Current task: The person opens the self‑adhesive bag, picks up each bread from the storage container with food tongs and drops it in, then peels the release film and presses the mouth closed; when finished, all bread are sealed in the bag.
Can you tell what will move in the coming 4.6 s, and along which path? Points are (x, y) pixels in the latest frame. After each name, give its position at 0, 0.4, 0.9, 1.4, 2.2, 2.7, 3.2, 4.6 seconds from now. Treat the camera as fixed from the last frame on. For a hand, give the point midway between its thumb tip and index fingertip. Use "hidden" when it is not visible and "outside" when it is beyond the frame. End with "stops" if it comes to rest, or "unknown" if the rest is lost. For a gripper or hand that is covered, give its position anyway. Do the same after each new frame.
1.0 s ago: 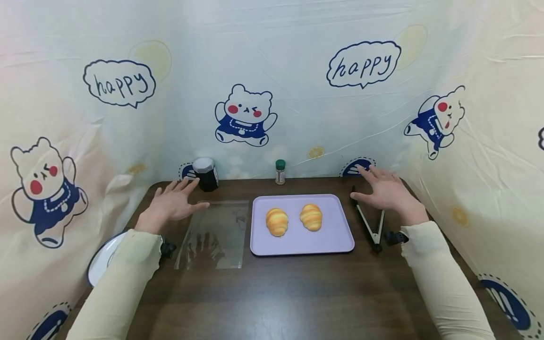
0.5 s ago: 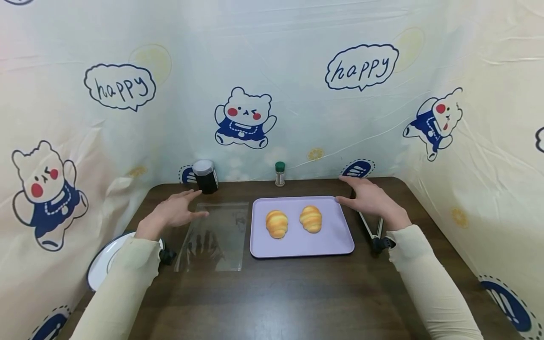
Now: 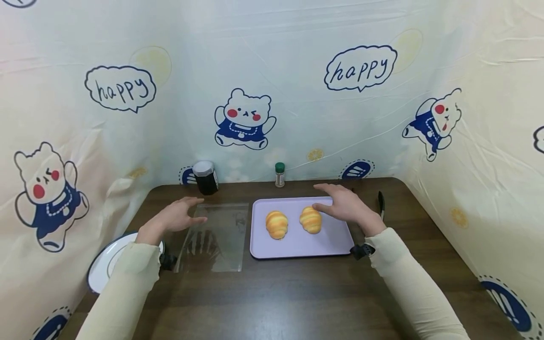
clear plastic self-adhesive bag: (214, 236) (214, 236) (214, 236) (214, 236) (216, 238) (218, 240) (218, 239) (226, 234)
left hand: (197, 210) (197, 214) (197, 217) (195, 220) (194, 229) (196, 229) (196, 230) (204, 212)
right hand: (306, 197) (284, 206) (259, 219) (241, 231) (231, 248) (232, 250) (233, 249) (266, 209)

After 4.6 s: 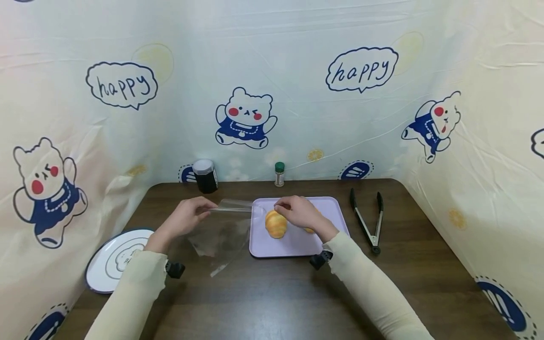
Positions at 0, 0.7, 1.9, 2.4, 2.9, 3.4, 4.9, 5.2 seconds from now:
clear plastic self-adhesive bag: (226, 232) (236, 233) (235, 233) (235, 235) (234, 232) (235, 231) (237, 225) (239, 224)
left hand: (204, 211) (223, 217) (251, 214) (248, 217) (248, 218) (249, 218) (241, 216) (237, 218)
right hand: (267, 208) (258, 216) (254, 213) (256, 213) (257, 213) (257, 213) (261, 212) (261, 212)

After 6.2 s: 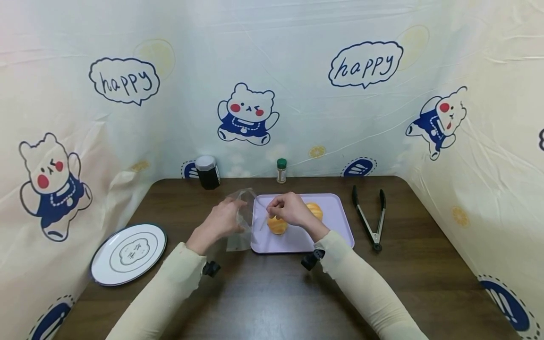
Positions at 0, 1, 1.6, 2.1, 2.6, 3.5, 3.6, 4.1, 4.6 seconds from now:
clear plastic self-adhesive bag: (240, 221) (227, 222) (230, 229) stops
left hand: (237, 217) (214, 223) (234, 218) stops
right hand: (260, 212) (241, 225) (252, 221) (263, 215) (294, 204) (350, 209) (356, 211) (366, 222) (370, 224)

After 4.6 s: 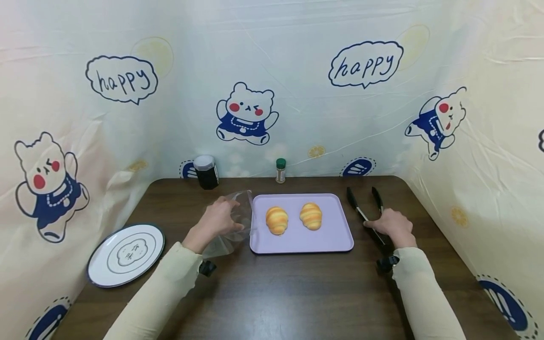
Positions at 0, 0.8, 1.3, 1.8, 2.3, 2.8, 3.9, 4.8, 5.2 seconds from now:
black-tipped metal food tongs: (372, 218) (373, 213) (374, 211) (362, 200) (339, 205) (319, 214) (310, 220) (298, 205) (287, 210)
golden croissant-shaped bread: (277, 220) (277, 220) (277, 220) (277, 220) (277, 220) (277, 220) (273, 222) (260, 201) (246, 211)
left hand: (232, 216) (215, 225) (226, 216) (229, 216) (228, 216) (230, 216) stops
right hand: (369, 224) (369, 219) (370, 216) (360, 205) (339, 208) (318, 215) (306, 221) (302, 208) (290, 212)

